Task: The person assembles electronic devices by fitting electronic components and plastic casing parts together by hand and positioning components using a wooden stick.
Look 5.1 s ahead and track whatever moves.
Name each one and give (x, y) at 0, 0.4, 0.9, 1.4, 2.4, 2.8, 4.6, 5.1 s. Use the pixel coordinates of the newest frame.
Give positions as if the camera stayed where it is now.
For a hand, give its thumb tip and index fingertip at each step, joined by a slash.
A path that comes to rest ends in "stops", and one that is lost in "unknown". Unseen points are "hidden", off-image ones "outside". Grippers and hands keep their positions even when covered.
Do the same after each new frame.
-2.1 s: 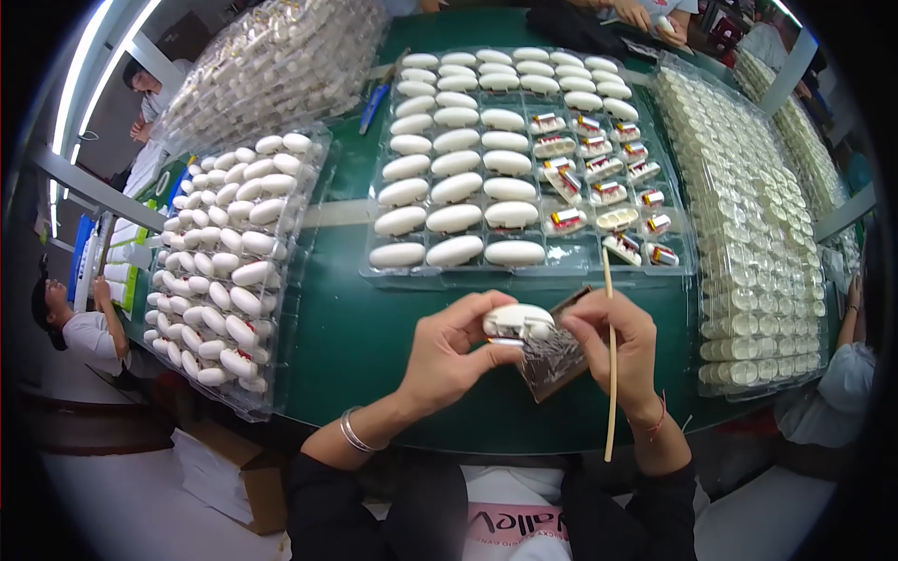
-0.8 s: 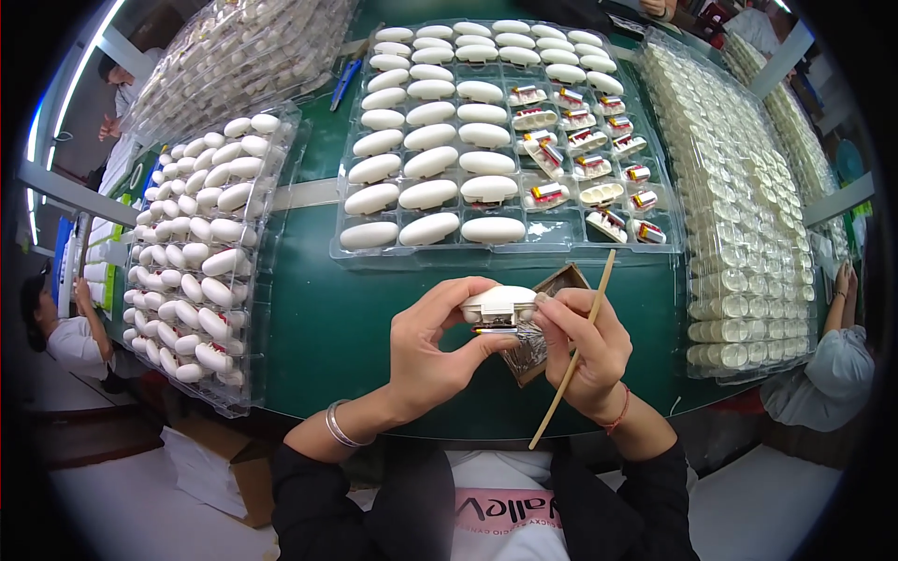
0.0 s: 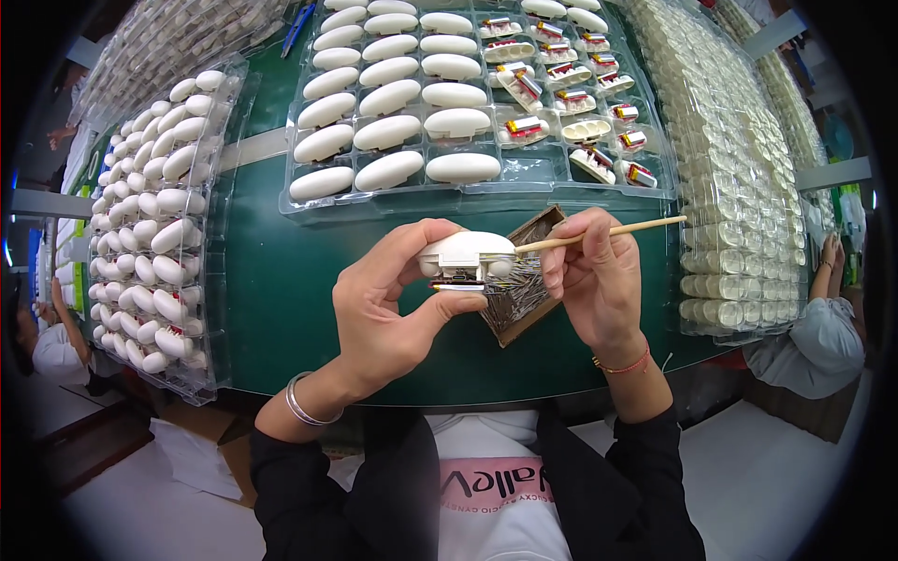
wooden stick: (600, 233) (595, 232) (597, 234) (604, 263) (591, 263) (589, 259) (607, 239) (611, 268)
white oval earbud case assembly: (467, 259) (468, 258) (467, 258) (483, 275) (477, 273) (478, 274) (458, 251) (470, 283)
left hand: (477, 297)/(460, 231) (478, 298)/(460, 232) (478, 297)/(454, 230) (491, 306)/(471, 241) (483, 307)/(458, 246) (485, 308)/(463, 247) (478, 290)/(448, 218) (493, 324)/(459, 251)
right hand: (608, 224)/(561, 234) (608, 220)/(562, 234) (604, 227)/(565, 235) (574, 265)/(550, 261) (590, 262)/(559, 264) (594, 254)/(562, 259) (608, 233)/(558, 234) (635, 278)/(580, 281)

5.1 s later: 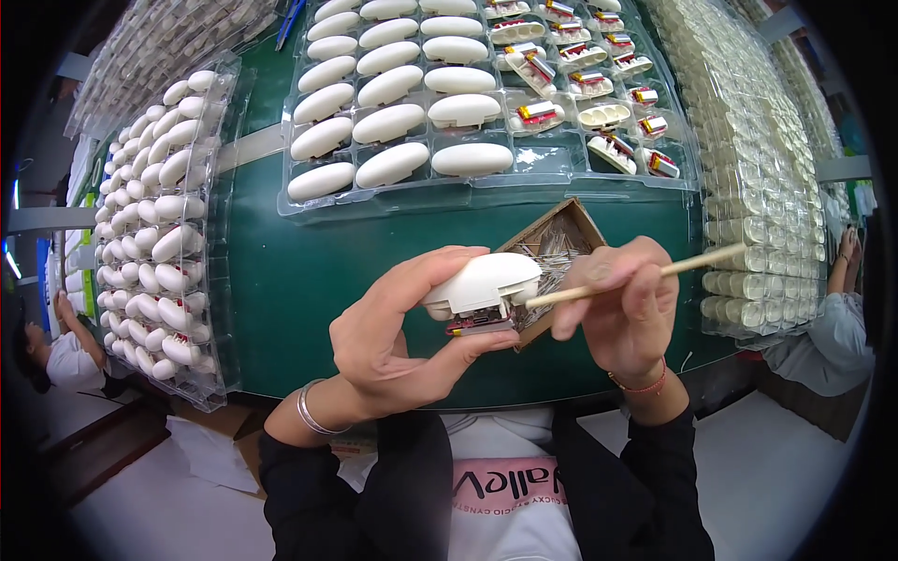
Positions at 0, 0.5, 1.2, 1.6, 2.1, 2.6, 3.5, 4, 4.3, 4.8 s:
wooden stick: (636, 278) (730, 465) (715, 387) (676, 195) (697, 165) (712, 177) (646, 225) (641, 259) (641, 256) (567, 298)
white oval earbud case assembly: (481, 290) (465, 280) (475, 266) (513, 249) (518, 210) (475, 187) (454, 238) (470, 270) (472, 268) (498, 262)
left hand: (506, 333)/(468, 257) (490, 330)/(449, 235) (495, 321)/(467, 245) (523, 301)/(502, 232) (527, 260)/(494, 188) (493, 245)/(462, 181) (478, 276)/(444, 211) (492, 311)/(461, 234) (496, 314)/(467, 229) (496, 304)/(493, 241)
right hand: (662, 290)/(601, 291) (708, 549)/(717, 560) (748, 400)/(625, 388) (663, 170)/(616, 171) (676, 119)/(645, 111) (672, 130)/(641, 133) (663, 210)/(617, 220) (677, 246)/(625, 256) (677, 248)/(621, 252) (506, 296)/(516, 212)

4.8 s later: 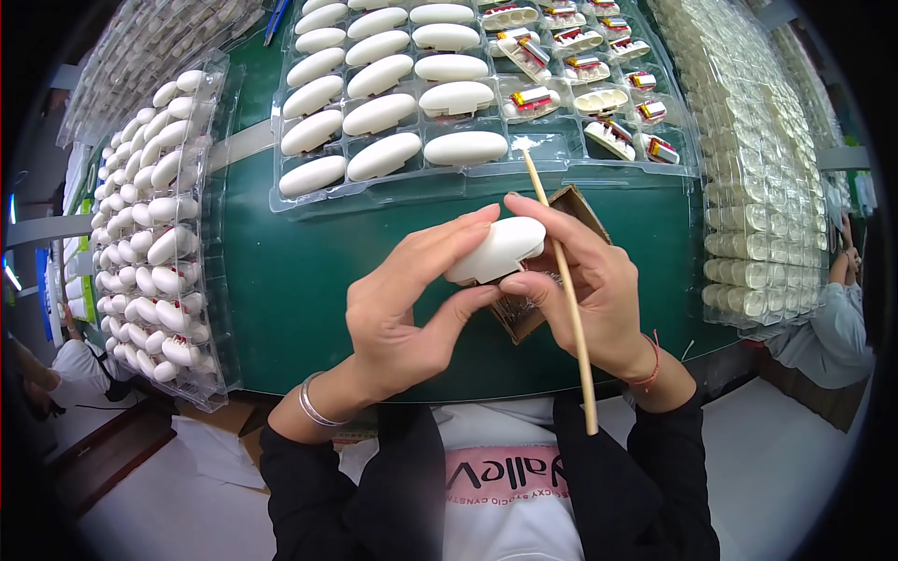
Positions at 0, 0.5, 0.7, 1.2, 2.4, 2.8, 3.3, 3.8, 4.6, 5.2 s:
wooden stick: (567, 288) (565, 296) (557, 297) (553, 300) (706, 226) (696, 224) (612, 256) (606, 255) (800, 335) (786, 160)
white oval earbud case assembly: (495, 251) (498, 249) (495, 253) (491, 257) (547, 145) stops
white earbud case insert with battery: (532, 102) (532, 102) (532, 102) (532, 102) (552, 100) (535, 80) (515, 235) (510, 223) (410, 241) (419, 213)
left hand: (494, 295)/(488, 231) (478, 278)/(464, 223) (477, 278)/(457, 214) (471, 281)/(452, 227) (546, 124)/(547, 107) (546, 97)/(522, 81) (487, 240)/(491, 209) (472, 243)/(487, 201) (412, 264)/(409, 200) (421, 228)/(416, 174)
right hand: (504, 287)/(512, 200) (503, 287)/(518, 199) (501, 287)/(523, 195) (502, 290)/(520, 197) (718, 180)/(655, 131) (704, 173)/(639, 131) (545, 240)/(544, 201) (551, 247)/(555, 233) (795, 268)/(799, 262) (790, 143)/(786, 135)

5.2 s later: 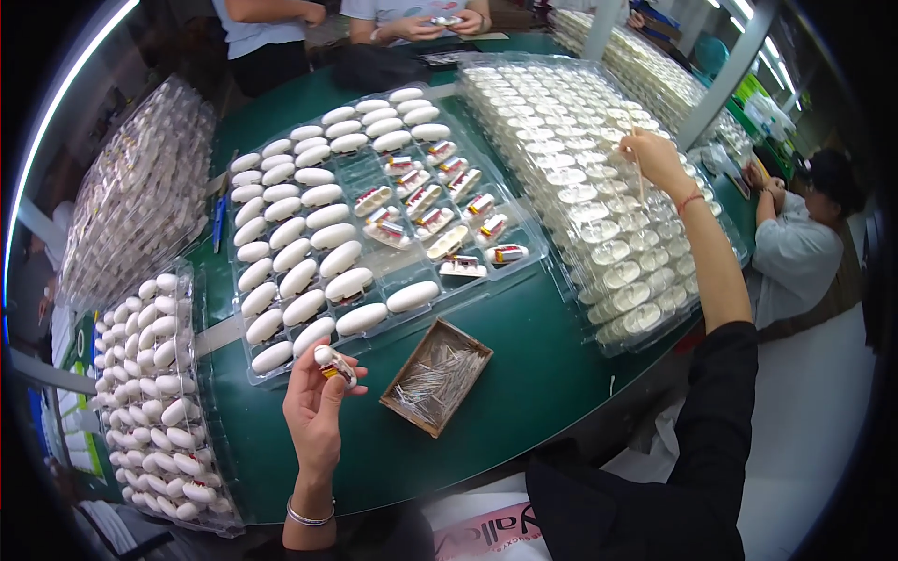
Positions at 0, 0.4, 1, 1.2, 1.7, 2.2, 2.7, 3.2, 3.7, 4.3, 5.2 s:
wooden stick: (638, 171) (505, 336) (450, 351) (459, 351) (449, 345) (453, 355) (450, 363) (449, 368) (447, 370) (444, 376) (440, 392)
white earbud case insert with battery: (335, 366) (342, 388) (374, 380) (372, 376) (347, 372) (355, 378) (365, 383) (369, 386) (371, 386) (377, 391) (351, 384)
white oval plastic lid: hidden (438, 358) (397, 338) (404, 338) (394, 340) (398, 358) (394, 369) (392, 372) (390, 371) (386, 381) (350, 366)
left hand: (338, 375)/(330, 342) (346, 398)/(354, 366) (398, 399)/(378, 361) (391, 395)/(380, 357) (342, 374)/(360, 347) (348, 383)/(367, 353) (353, 394)/(372, 358) (356, 401)/(370, 363) (359, 409)/(365, 364) (388, 424)/(363, 371) (370, 399)/(333, 356)
right hand: (635, 154)/(629, 150) (463, 374)/(448, 357) (398, 362)/(389, 331) (413, 359)/(401, 326) (403, 356)/(386, 319) (405, 369)/(385, 332) (401, 379)/(381, 342) (402, 387)/(380, 348) (400, 386)/(382, 351) (403, 386)/(375, 367) (432, 398)/(431, 387)

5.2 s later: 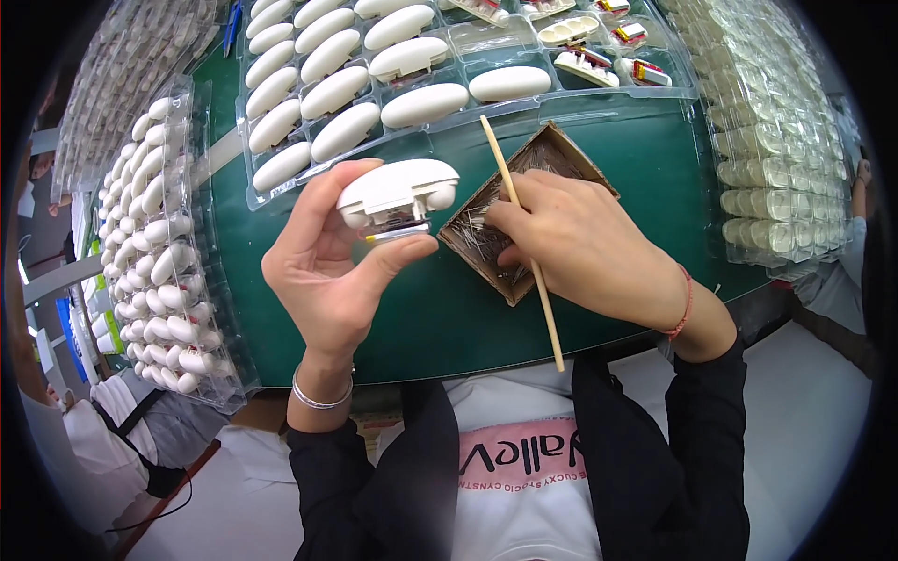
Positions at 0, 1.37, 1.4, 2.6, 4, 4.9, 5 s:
wooden stick: (529, 243) (613, 201) (611, 201) (584, 196) (592, 206) (566, 143) (567, 140)
white earbud case insert with battery: (397, 213) (424, 222) (425, 223) (435, 232) (415, 213) (404, 231) (407, 227)
white oval plastic lid: (398, 182) (423, 192) (424, 194) (436, 201) (412, 181) (398, 196) (400, 192)
thin metal hinge pin: hidden (485, 190) (481, 193) (471, 212) (450, 183) (448, 198) (448, 194)
left hand: (426, 239)/(371, 164) (450, 249)/(407, 176) (452, 252)/(410, 177) (465, 257)/(418, 180) (445, 236)/(395, 166) (439, 260)/(379, 179) (435, 260)/(377, 173)
right hand: (516, 248)/(517, 232) (515, 185)/(512, 179) (517, 180)/(510, 180) (507, 218)/(504, 203) (574, 198)/(509, 90) (590, 109)/(540, 139) (591, 109)/(542, 139)

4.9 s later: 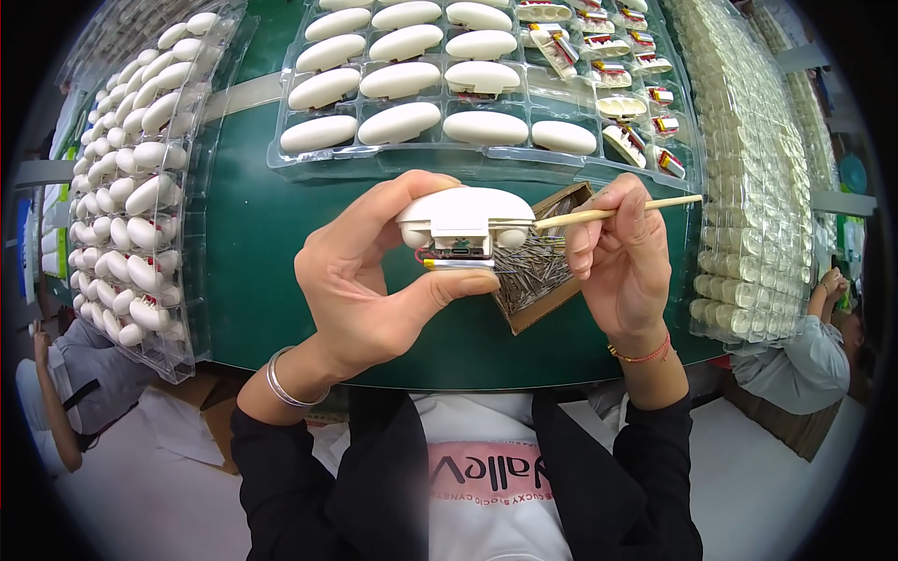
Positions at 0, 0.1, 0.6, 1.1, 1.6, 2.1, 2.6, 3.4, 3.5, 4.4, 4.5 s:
wooden stick: (619, 212) (619, 210) (636, 220) (630, 259) (630, 234) (627, 241) (627, 241) (632, 249) (631, 248) (619, 239) (628, 237)
white earbud case insert with battery: (462, 243) (464, 240) (466, 233) (475, 255) (470, 247) (476, 265) (480, 271) (471, 266) (473, 265) (473, 256) (473, 255)
white oval plastic lid: (466, 208) (468, 205) (470, 201) (483, 224) (478, 211) (486, 230) (491, 236) (482, 227) (483, 226) (482, 218) (483, 219)
left hand: (485, 279)/(453, 186) (481, 278)/(450, 179) (486, 270)/(461, 179) (496, 283)/(474, 200) (491, 279)/(465, 181) (500, 290)/(470, 194) (494, 285)/(469, 203) (486, 286)/(463, 184) (488, 285)/(465, 186) (498, 277)/(473, 190) (493, 286)/(470, 185)
right hand: (646, 192)/(600, 202) (646, 193)/(600, 202) (653, 219)/(614, 212) (612, 268)/(597, 245) (648, 233)/(611, 222) (636, 242)/(600, 236) (629, 237)/(599, 236) (643, 235)/(602, 235) (643, 233)/(599, 233) (634, 223)/(597, 230) (642, 217)/(607, 222)

